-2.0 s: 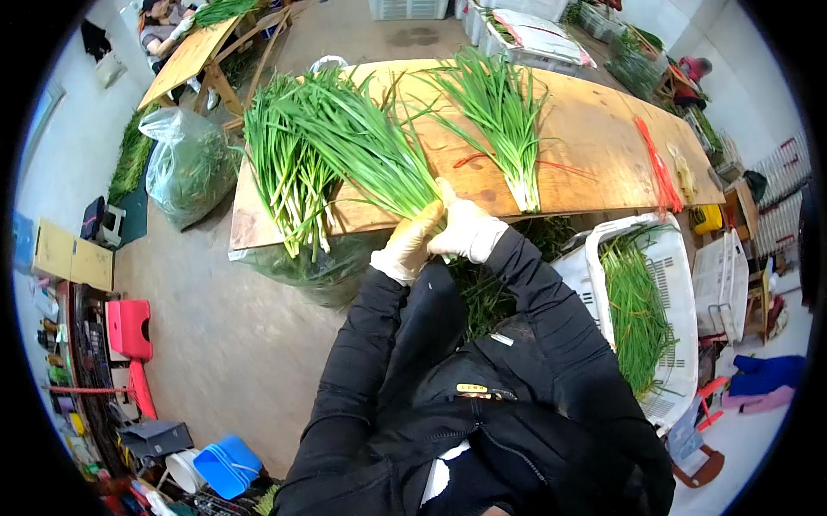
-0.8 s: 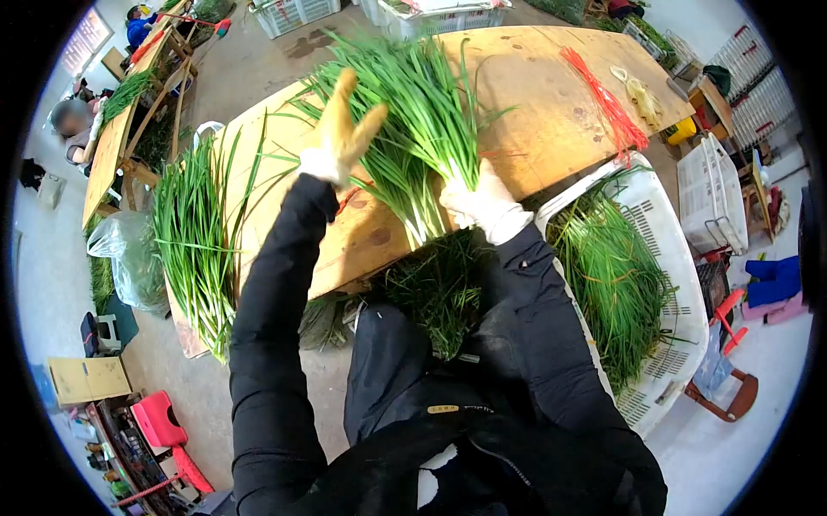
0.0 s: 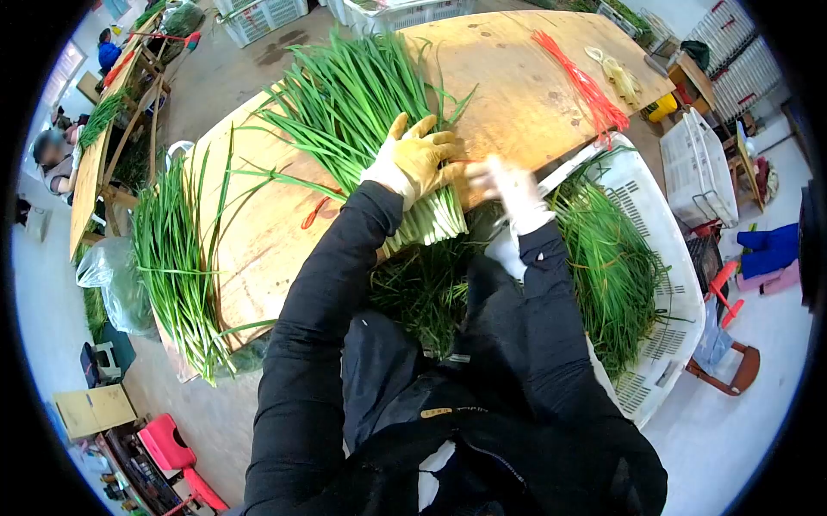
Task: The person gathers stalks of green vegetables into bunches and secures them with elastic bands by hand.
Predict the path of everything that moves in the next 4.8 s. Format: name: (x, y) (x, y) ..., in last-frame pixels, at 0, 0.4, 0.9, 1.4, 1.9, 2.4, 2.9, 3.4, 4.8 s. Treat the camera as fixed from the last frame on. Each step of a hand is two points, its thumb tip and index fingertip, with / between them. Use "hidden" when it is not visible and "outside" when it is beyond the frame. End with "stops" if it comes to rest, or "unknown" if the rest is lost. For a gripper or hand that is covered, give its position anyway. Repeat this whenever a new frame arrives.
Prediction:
single green stalk: (246, 328) (246, 328) (246, 328) (246, 328) (246, 328) (246, 328) (246, 328) (246, 328) (331, 333)
left hand: (459, 170)/(459, 148) (455, 174)/(449, 143) (450, 173)/(464, 150) (459, 176)/(464, 155) (458, 173)/(462, 156) (464, 170)/(457, 136) (142, 289)/(131, 283) (180, 317)/(161, 320) (178, 338)/(185, 324)
right hand: (488, 160)/(472, 167) (480, 146)/(480, 140) (464, 259)/(462, 238) (463, 303)/(445, 281) (481, 219)/(474, 206) (485, 154)/(476, 141) (363, 240)/(345, 234) (222, 278)/(228, 264) (471, 337)/(470, 327)

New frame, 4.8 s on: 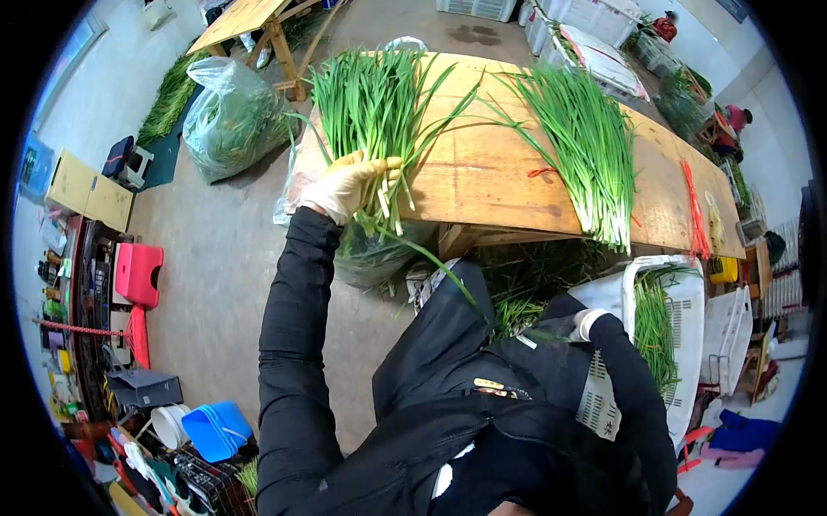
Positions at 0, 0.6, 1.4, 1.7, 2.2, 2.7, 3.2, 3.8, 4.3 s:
loose pile of green stalks: (371, 123) (370, 127) (362, 125) (385, 123) (443, 140) (428, 125) (390, 127) (355, 120) (397, 104)
small bunch of green stalks: hidden hidden hidden hidden hidden hidden (468, 129) (506, 121) (640, 99)
single green stalk: (446, 271) (396, 248) hidden hidden hidden hidden hidden hidden hidden
left hand: (383, 162)/(394, 159) (373, 192)/(343, 156) (350, 163)/(316, 157) (423, 170)/(407, 163) (389, 172)/(387, 175) (426, 130)/(416, 122) (414, 186)/(365, 128) (365, 170)/(324, 135) (401, 164)/(361, 113)
right hand: (569, 330)/(567, 324) (421, 288)/(430, 295) (397, 117)/(411, 124) (383, 128)/(395, 147) (468, 158)/(437, 165) (483, 136)/(474, 157) (479, 188)/(500, 135) (521, 170)/(520, 157) (620, 134)/(617, 101)

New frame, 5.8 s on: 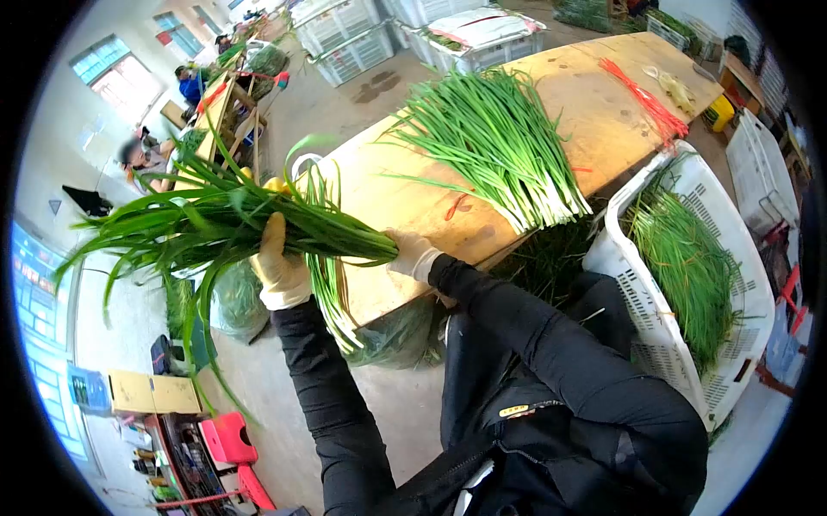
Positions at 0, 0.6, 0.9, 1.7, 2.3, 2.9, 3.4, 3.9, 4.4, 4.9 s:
small bunch of green stalks: (265, 226) (375, 222) (376, 253) (398, 260) (399, 259) (379, 256) (322, 212) (352, 267) (376, 265) (381, 269)
left hand: (278, 213)/(252, 179) (300, 245)/(312, 244) (400, 295)/(425, 294) (445, 282)/(449, 269) (461, 282)/(456, 274) (397, 255)/(406, 244) (319, 207)/(305, 194) (401, 286)/(421, 287) (427, 269)/(432, 256) (429, 293)/(437, 262)
right hand: (381, 260)/(377, 242) (406, 265)/(391, 289) (419, 297)/(412, 326) (483, 327)/(495, 295) (478, 322)/(497, 254) (448, 334)/(441, 313) (392, 299)/(396, 295) (399, 308)/(403, 331) (480, 325)/(483, 321) (489, 294)/(492, 314)

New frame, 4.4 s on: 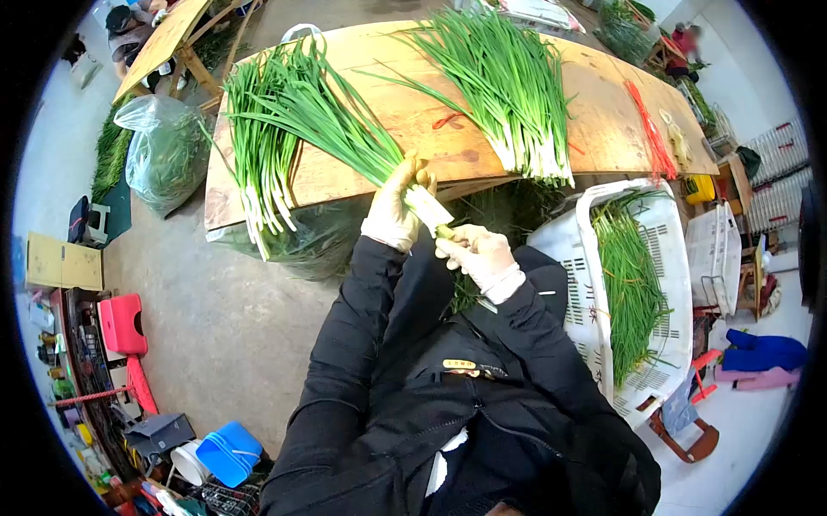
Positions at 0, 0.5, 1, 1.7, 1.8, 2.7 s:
small bunch of green stalks: (351, 139) (358, 142) (359, 143) (365, 137) (358, 134) (426, 105)
left hand: (405, 163)/(413, 154) (401, 187)/(417, 161) (414, 187)/(421, 177) (404, 175)/(418, 164) (401, 174)/(418, 166) (436, 87)/(442, 89)
right hand: (442, 244)/(443, 241) (467, 211)/(462, 234) (441, 202)/(447, 201) (467, 139)/(472, 136) (437, 186)/(443, 183) (459, 205)/(484, 152)

